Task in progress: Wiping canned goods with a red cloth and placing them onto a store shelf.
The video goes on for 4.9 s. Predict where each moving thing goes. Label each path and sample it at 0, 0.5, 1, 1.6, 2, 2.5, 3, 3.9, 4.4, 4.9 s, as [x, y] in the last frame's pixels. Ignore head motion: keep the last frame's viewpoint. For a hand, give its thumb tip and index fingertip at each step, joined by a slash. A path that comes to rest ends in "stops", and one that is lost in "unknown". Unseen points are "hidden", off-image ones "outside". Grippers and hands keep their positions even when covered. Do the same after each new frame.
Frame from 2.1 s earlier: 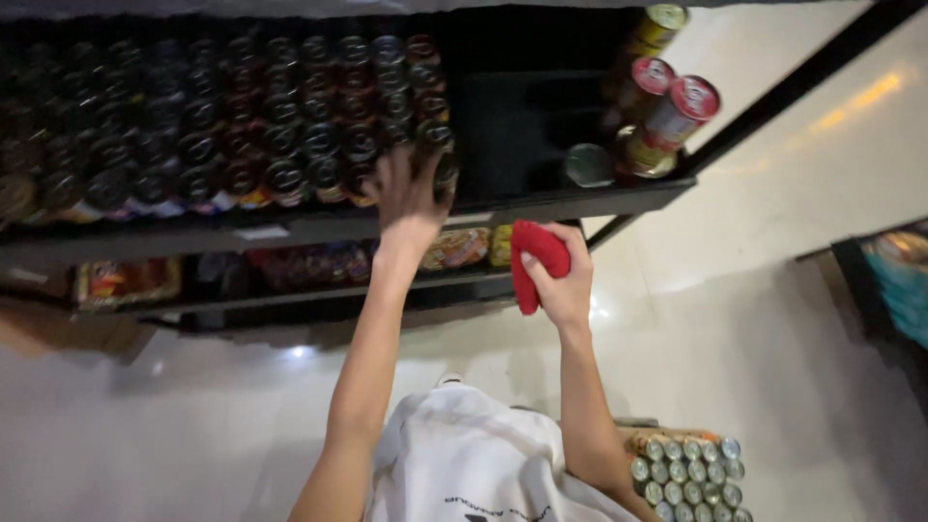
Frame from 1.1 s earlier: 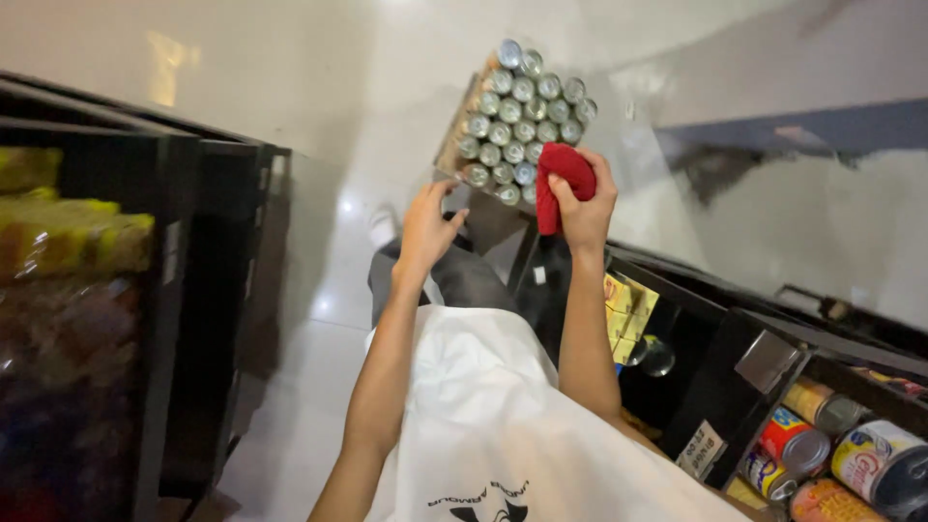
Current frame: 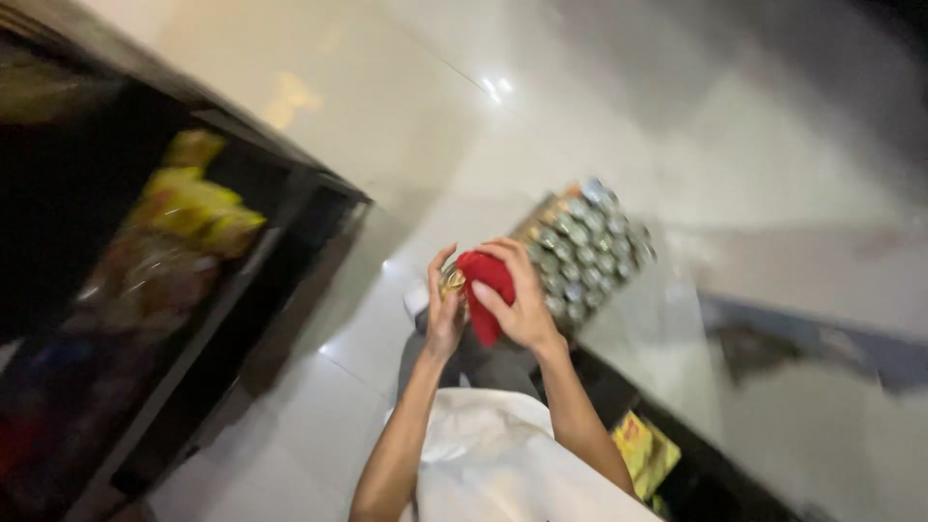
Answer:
red cloth: [486, 290] [166, 508] outside outside outside outside outside outside [396, 315] [590, 323]
small red-label can: [455, 284] outside outside outside outside outside outside outside hidden hidden
left hand: [462, 294]/[451, 248] outside/[85, 508] outside outside [139, 504]/[30, 505] [114, 463]/outside outside outside [247, 352]/[241, 335] [530, 301]/[543, 295]
right hand: [482, 287]/[486, 250] outside outside outside outside outside outside outside [392, 317]/[395, 264] [583, 320]/[596, 296]

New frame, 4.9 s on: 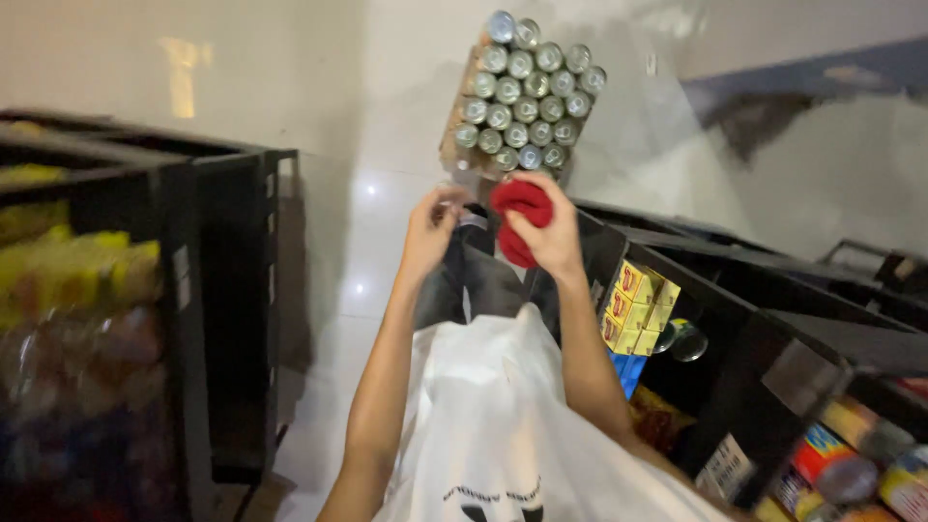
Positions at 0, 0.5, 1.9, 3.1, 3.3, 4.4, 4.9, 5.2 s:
red cloth: [519, 218] [569, 233] [281, 351] outside outside outside outside [161, 404]
small can with dark green label: [467, 136] [467, 136] [348, 333] outside outside outside outside outside
left hand: [461, 212]/[473, 199] [466, 152]/[452, 126] [328, 333]/[329, 310] outside outside outside outside [174, 400]/[152, 376]
right hand: [510, 218]/[515, 184] [563, 227]/[572, 205] [282, 352]/[259, 339] outside outside outside outside [148, 410]/[105, 395]

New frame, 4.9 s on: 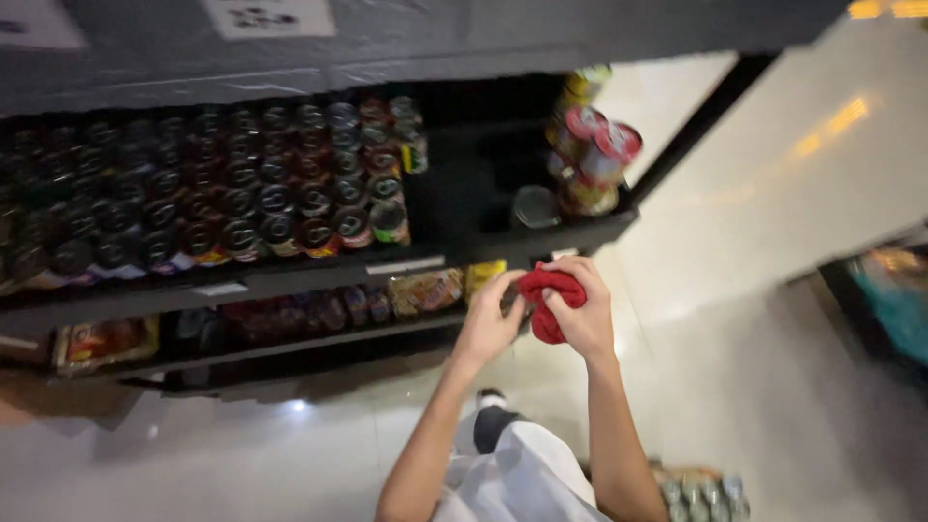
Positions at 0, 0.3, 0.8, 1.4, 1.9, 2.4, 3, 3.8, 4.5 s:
red cloth: [551, 300] [621, 388] outside outside outside [782, 521] [637, 381] [479, 350] [550, 203]
small green-label can: hidden hidden hidden [676, 520] [691, 507] [717, 466] [584, 390] [430, 337] [444, 164]
left hand: [524, 299]/[527, 273] [589, 384]/[597, 367] [719, 512]/[736, 501] outside/[669, 502] outside/[696, 495] [705, 453]/[695, 458] [565, 364]/[584, 364] [454, 350]/[433, 306] [457, 175]/[442, 142]
right hand: [549, 293]/[548, 270] [610, 380]/[621, 358] outside outside outside outside/[787, 504] [624, 388]/[633, 366] [471, 354]/[459, 327] [543, 193]/[547, 172]

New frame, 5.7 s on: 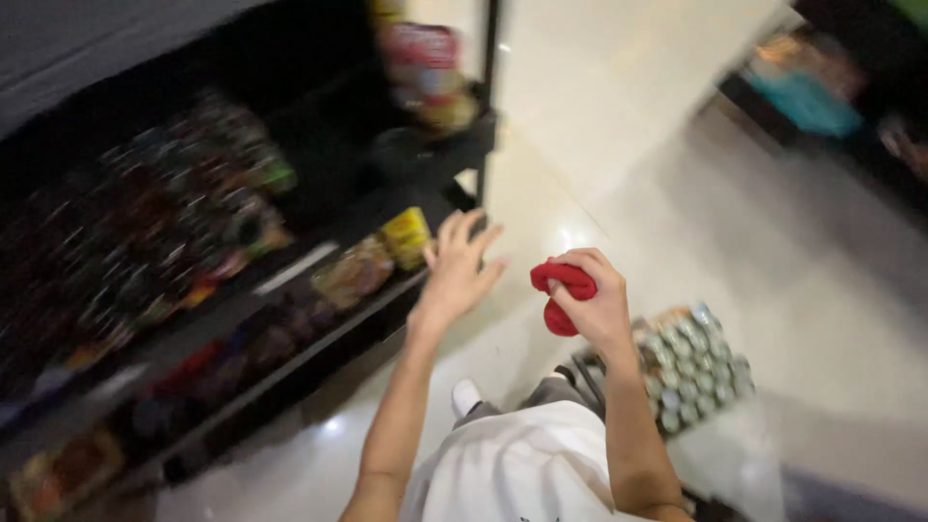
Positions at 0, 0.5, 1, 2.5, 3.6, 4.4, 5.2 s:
red cloth: [561, 291] [815, 390] [811, 438] [698, 278] [413, 366] [407, 214] [479, 261]
small green-label can: [648, 396] [648, 396] [648, 396] [632, 318] [377, 378] [289, 187] [311, 191]
left hand: [505, 265]/[499, 230] [735, 351]/[737, 330] [683, 389]/[687, 370] [620, 291]/[633, 299] [413, 387]/[358, 350] [313, 194]/[277, 176] [340, 217]/[330, 214]
right hand: [553, 285]/[556, 264] [813, 378]/[827, 367] [811, 430]/[820, 428] [683, 287]/[688, 261] [416, 379]/[387, 369] [403, 216]/[379, 200] [474, 264]/[459, 248]

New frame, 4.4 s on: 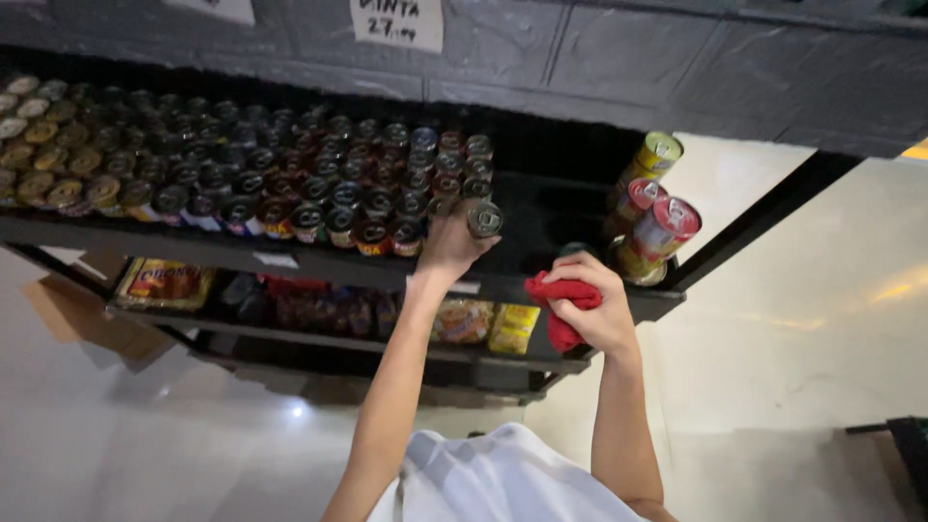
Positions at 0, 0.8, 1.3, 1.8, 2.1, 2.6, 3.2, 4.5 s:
red cloth: [563, 306] [582, 388] outside outside outside outside outside [544, 418]
small green and red can: outside outside outside outside outside outside outside [506, 418]
left hand: [496, 238]/[484, 210] [490, 267]/[484, 259] [562, 332]/[543, 303] outside outside outside outside [477, 391]/[502, 387]
right hand: [558, 306]/[551, 280] [576, 387]/[574, 364] outside outside outside outside outside [530, 420]/[541, 397]

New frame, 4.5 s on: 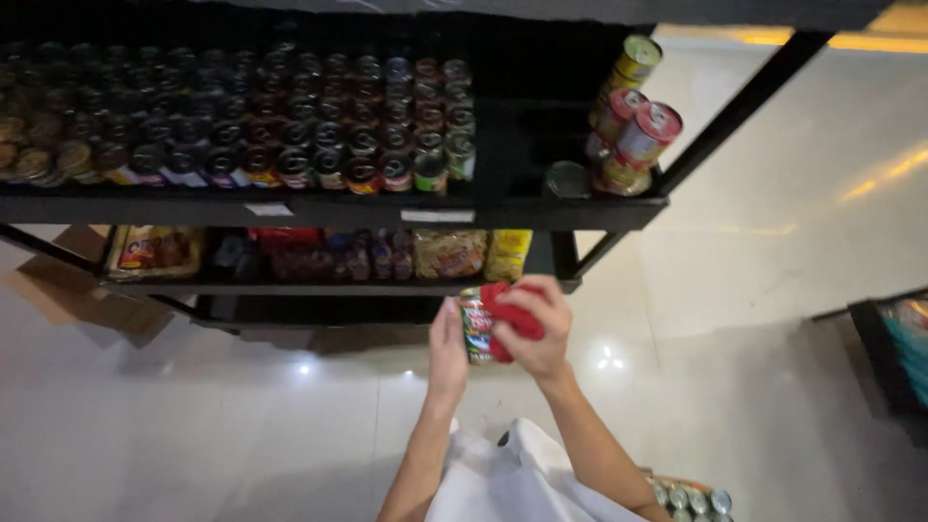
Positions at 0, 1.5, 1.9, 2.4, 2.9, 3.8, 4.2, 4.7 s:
red cloth: [513, 318] [568, 248] [662, 358] outside outside outside outside [783, 517]
small green and red can: [480, 325] [467, 164] hidden hidden hidden hidden hidden hidden
small green and yellow can: outside outside outside outside outside outside outside [711, 471]
left hand: [450, 304]/[475, 299] [488, 190]/[480, 166] [617, 318]/[621, 293] [791, 489]/[802, 477] outside outside outside [713, 443]/[711, 452]
right hand: [501, 321]/[508, 298] [562, 241]/[566, 223] [658, 351]/[665, 335] outside outside outside outside [776, 512]/[788, 496]

